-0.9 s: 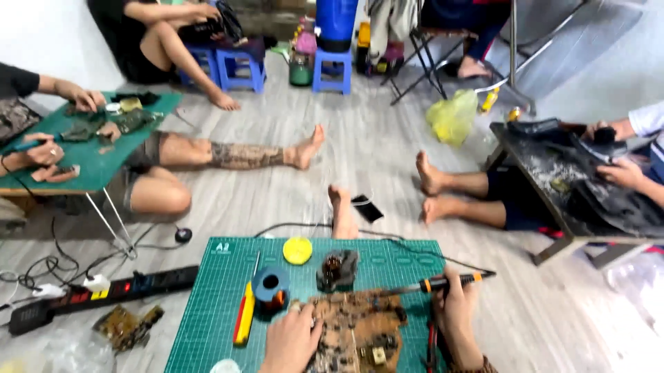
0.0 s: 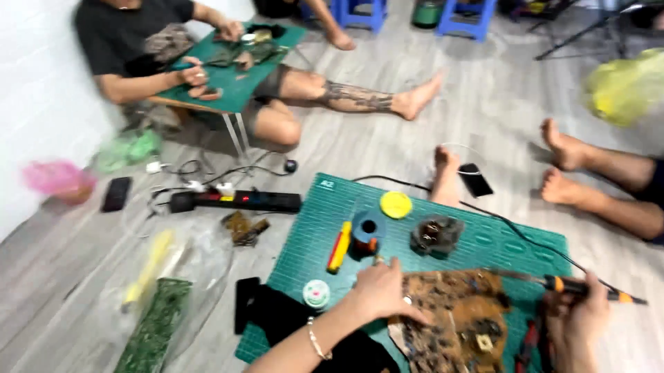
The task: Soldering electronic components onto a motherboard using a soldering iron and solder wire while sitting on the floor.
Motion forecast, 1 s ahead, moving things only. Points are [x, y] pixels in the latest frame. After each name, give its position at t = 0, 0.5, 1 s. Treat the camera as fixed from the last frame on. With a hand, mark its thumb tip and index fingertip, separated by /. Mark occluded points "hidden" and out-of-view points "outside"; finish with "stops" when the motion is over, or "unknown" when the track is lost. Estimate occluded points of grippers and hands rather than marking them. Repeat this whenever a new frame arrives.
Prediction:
large brown circuit board: [452, 323] [459, 328] [464, 331]
left hand: [427, 331]/[388, 279] [424, 337]/[391, 291] [427, 345]/[394, 292]

